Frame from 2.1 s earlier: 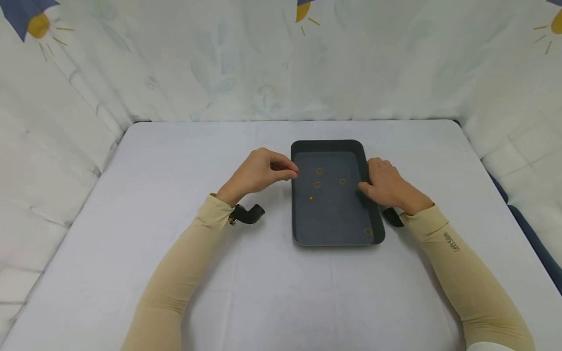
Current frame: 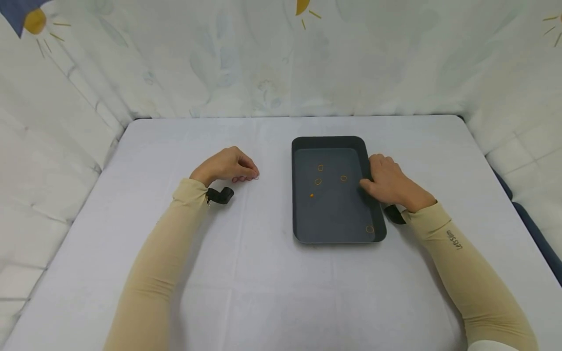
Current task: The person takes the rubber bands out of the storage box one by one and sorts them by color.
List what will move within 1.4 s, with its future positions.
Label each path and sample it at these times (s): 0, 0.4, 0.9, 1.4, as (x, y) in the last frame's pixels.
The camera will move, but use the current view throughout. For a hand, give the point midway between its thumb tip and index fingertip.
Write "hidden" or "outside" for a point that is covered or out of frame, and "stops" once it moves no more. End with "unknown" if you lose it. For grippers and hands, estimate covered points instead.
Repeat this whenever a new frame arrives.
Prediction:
left hand: (245, 177) (247, 177) (247, 175) (249, 164)

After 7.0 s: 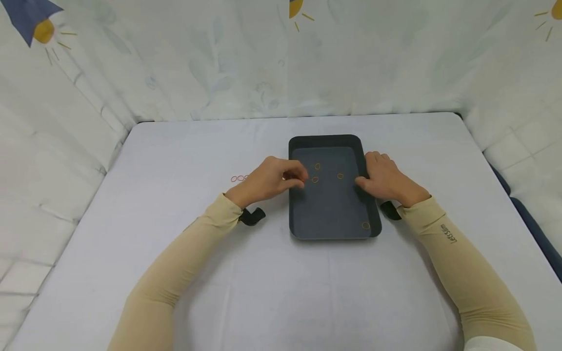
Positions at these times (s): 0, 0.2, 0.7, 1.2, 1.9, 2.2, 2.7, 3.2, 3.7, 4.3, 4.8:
left hand: (296, 185) (294, 183) (283, 178) (262, 179) (232, 171) (226, 174) (220, 176) (220, 181) (218, 183) (217, 166) (245, 159)

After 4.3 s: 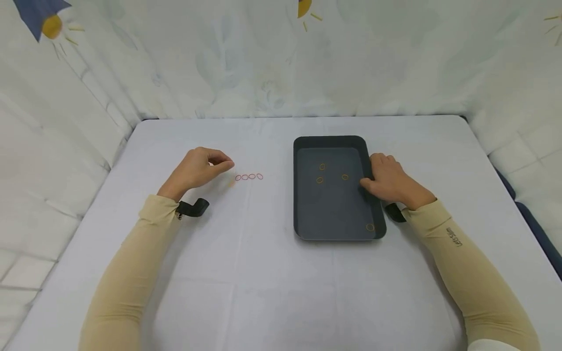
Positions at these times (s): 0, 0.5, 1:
left hand: (222, 164) (250, 158) (285, 161)

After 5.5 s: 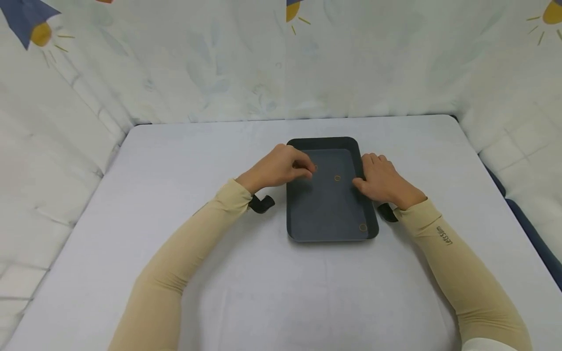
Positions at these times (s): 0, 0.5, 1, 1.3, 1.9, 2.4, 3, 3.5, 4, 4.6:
yellow rubber band: hidden (303, 175) (284, 173) (270, 175) (239, 177) hidden hidden hidden (231, 186) (231, 186)
left hand: (305, 177) (294, 175) (275, 173) (260, 173) (229, 175) (222, 180) (224, 185) (225, 185) (226, 174) (256, 159)

